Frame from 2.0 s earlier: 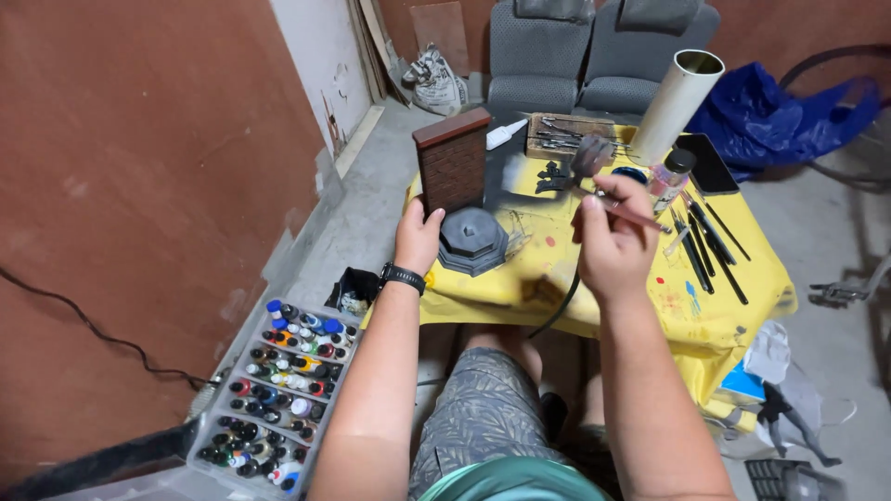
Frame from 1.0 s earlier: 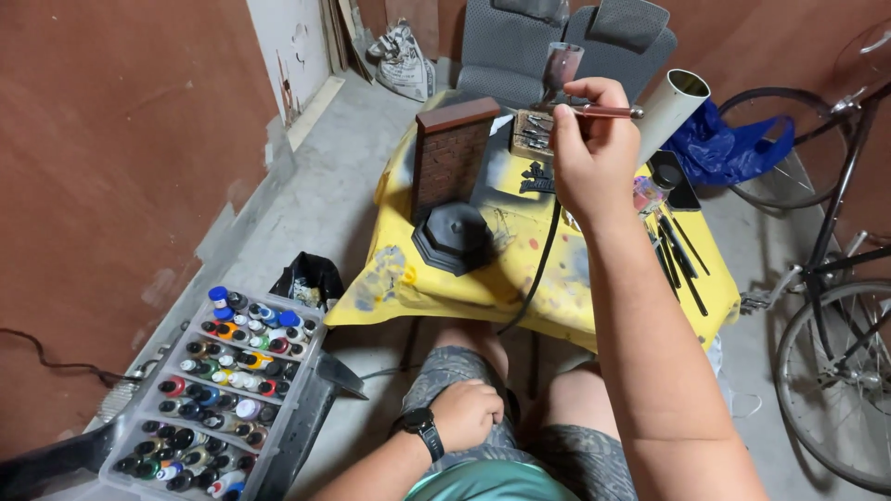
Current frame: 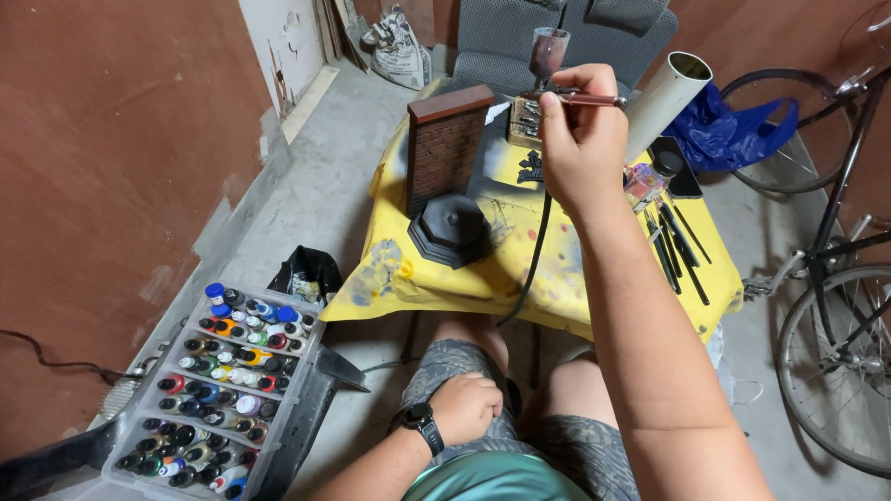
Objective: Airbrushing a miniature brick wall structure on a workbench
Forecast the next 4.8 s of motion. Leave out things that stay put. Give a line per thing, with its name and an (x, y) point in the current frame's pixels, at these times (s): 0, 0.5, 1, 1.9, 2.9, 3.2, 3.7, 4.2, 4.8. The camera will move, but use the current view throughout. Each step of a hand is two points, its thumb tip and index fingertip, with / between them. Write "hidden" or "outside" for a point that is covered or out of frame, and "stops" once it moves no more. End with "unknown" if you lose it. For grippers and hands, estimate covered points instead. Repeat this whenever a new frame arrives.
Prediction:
red airbrush with paint cup and hose: (560, 96) (541, 105) (523, 112) (483, 125) (517, 111) (530, 107) (549, 102) (506, 115) (592, 148)
left hand: (484, 408)/(492, 417) (484, 409)/(492, 416) (484, 411)/(492, 416) (484, 409)/(493, 414) (485, 410)/(492, 415) (484, 409)/(491, 416) (483, 408)/(490, 416) (485, 409)/(491, 415) (473, 387)/(489, 391)
right hand: (550, 95)/(555, 85) (529, 105)/(537, 93) (511, 113)/(518, 101) (472, 127)/(477, 113) (506, 110)/(513, 100) (517, 106)/(524, 96) (539, 99)/(546, 92) (494, 114)/(500, 104) (577, 144)/(586, 129)

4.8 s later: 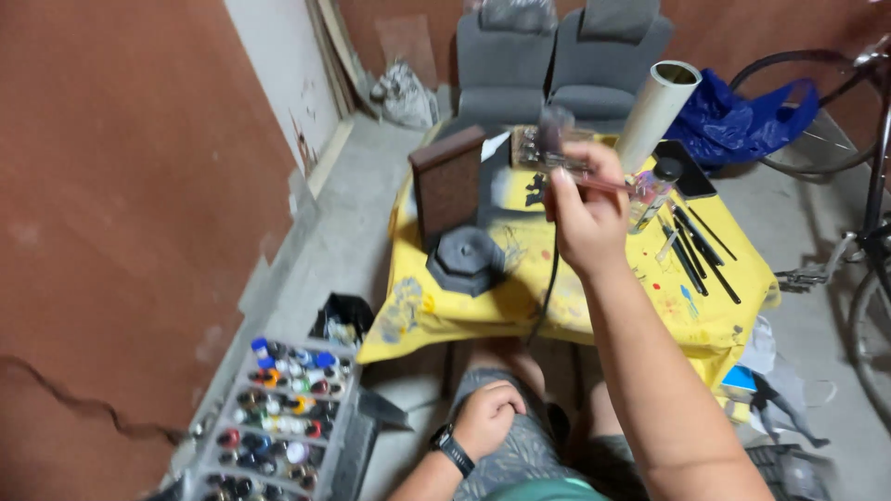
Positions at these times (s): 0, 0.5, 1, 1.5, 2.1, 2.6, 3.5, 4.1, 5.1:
miniature brick wall with gray octagonal base: (451, 205) (465, 199) (455, 214) (486, 212) (486, 212) (486, 212) (486, 212) (473, 204) (485, 221)
red airbrush with paint cup and hose: (574, 173) (648, 252) (677, 260) (616, 205) (587, 191) (579, 199) (607, 207) (661, 245) (605, 194)
left hand: (504, 411)/(520, 414) (442, 217)/(405, 197) (420, 196)/(423, 187) (440, 233)/(429, 211) (535, 435)/(550, 433) (529, 436)/(549, 434) (526, 416)/(546, 411) (500, 228)/(470, 207) (541, 422)/(548, 420)
right hand: (560, 170)/(566, 156) (642, 251)/(649, 234) (673, 259)/(678, 243) (609, 204)/(614, 185) (581, 194)/(586, 180) (570, 201)/(577, 186) (599, 207)/(606, 189) (654, 243)/(661, 223) (594, 194)/(599, 183)

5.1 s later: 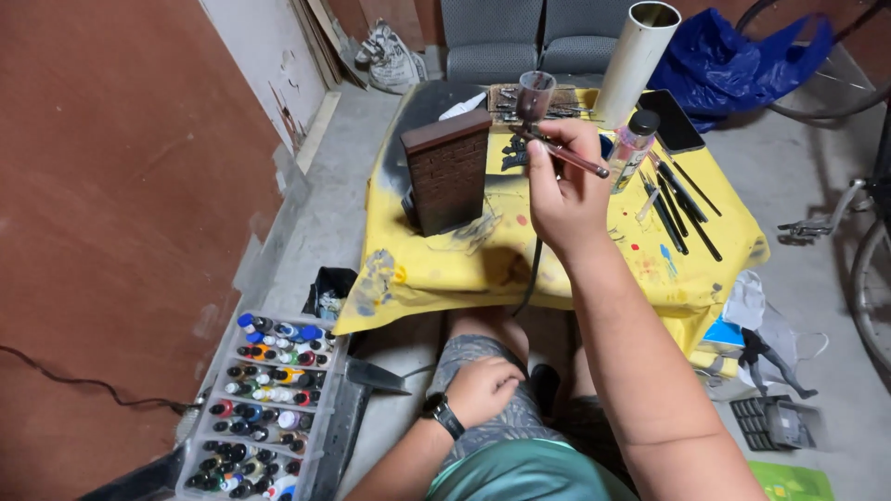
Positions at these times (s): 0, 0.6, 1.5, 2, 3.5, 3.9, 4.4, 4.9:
miniature brick wall with gray octagonal base: (448, 180) (448, 180) (448, 180) (448, 180) (447, 167) (453, 159) (452, 170) (445, 164)
red airbrush with paint cup and hose: (548, 143) (535, 153) (485, 173) (464, 179) (632, 203) (606, 204) (618, 196) (529, 162)
left hand: (513, 381)/(521, 379) (512, 377)/(517, 376) (512, 377)/(516, 376) (514, 377)/(518, 379) (488, 186)/(402, 182) (500, 179)/(409, 176) (475, 201)/(415, 147) (485, 204)/(425, 154)
right hand: (537, 143)/(541, 131) (524, 148)/(529, 132) (477, 168)/(481, 154) (454, 173)/(458, 160) (621, 198)/(631, 179) (598, 199)/(608, 179) (608, 192)/(616, 168) (520, 159)/(523, 138)

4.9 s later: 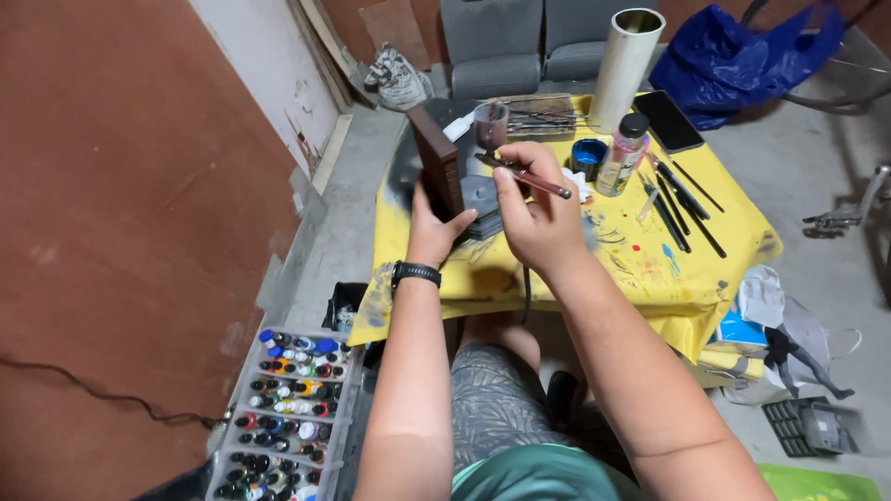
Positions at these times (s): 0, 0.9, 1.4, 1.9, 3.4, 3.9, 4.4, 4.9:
miniature brick wall with gray octagonal base: (443, 175) (433, 174) (434, 173) (425, 185) (427, 170) (340, 168) (276, 230) (288, 232)
red airbrush with paint cup and hose: (511, 168) (492, 168) (516, 166) (560, 205) (617, 253) (582, 253) (400, 204) (325, 181)
left hand: (482, 211)/(424, 167) (476, 208)/(419, 163) (475, 215)/(414, 167) (467, 216)/(394, 170) (412, 199)/(406, 177) (334, 189)/(323, 180) (273, 245)/(261, 232) (293, 248)/(285, 238)
right hand: (502, 167)/(503, 147) (483, 162)/(487, 150) (508, 161)/(510, 141) (549, 202)/(552, 183) (612, 253)/(617, 236) (576, 256)/(579, 241) (391, 204)/(387, 186) (320, 182)/(316, 171)

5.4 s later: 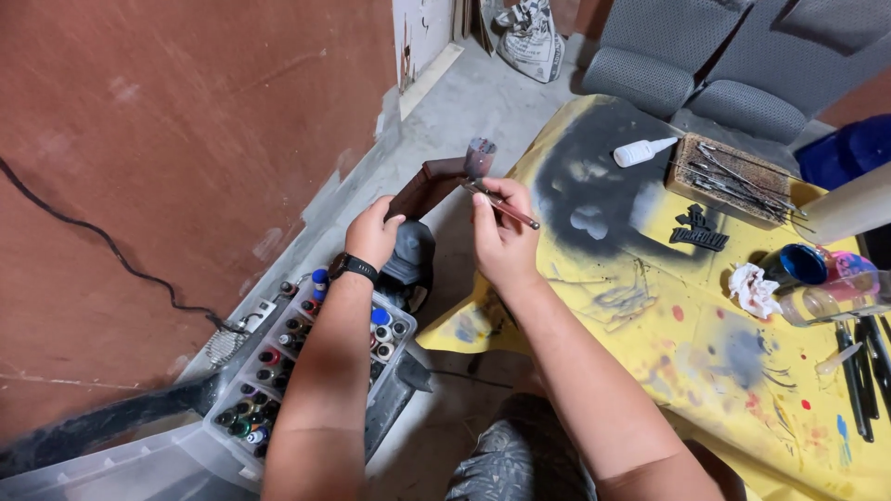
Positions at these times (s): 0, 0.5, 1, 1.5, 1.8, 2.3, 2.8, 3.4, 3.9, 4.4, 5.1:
red airbrush with paint cup and hose: (490, 198) (488, 204) (488, 207) (500, 207) (500, 210) (504, 212) (515, 206) (519, 209) (525, 203) (530, 205) (510, 212)
right hand: (481, 196)/(484, 183) (477, 203)/(483, 194) (478, 206)/(484, 196) (493, 205)/(498, 196) (491, 206)/(497, 197) (493, 209)/(501, 199) (508, 203)/(514, 195) (512, 205)/(517, 197) (517, 202)/(524, 194) (525, 204)/(531, 197) (500, 206)/(506, 197)

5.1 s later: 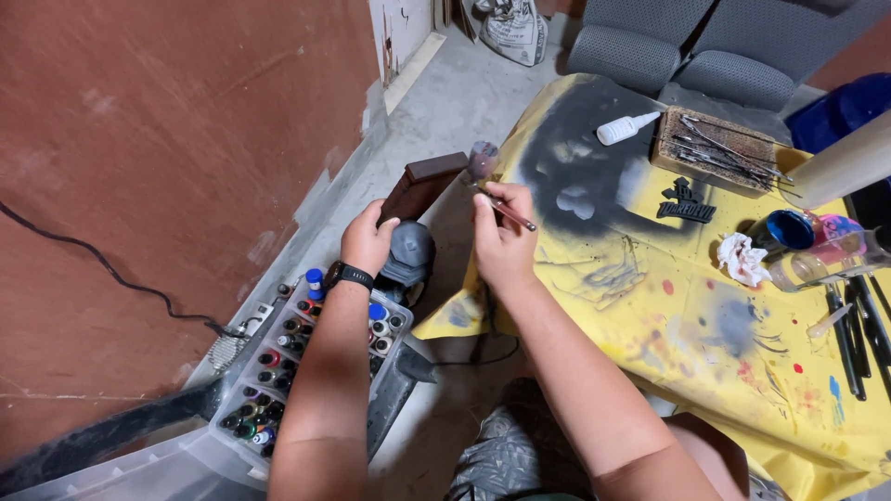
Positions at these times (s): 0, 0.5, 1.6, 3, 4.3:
miniature brick wall with gray octagonal base: (411, 203) (395, 195) (543, 115) (649, 371) (644, 372)
red airbrush with paint cup and hose: (493, 200) (557, 263) outside (816, 370) (794, 372)
left hand: (396, 221)/(389, 202) (386, 212)/(373, 192) (528, 151)/(519, 147) (626, 395)/(615, 383) (617, 393)/(612, 381)
right hand: (483, 196)/(488, 186) (548, 264)/(560, 244) outside (804, 359)/(818, 341) (781, 360)/(801, 353)

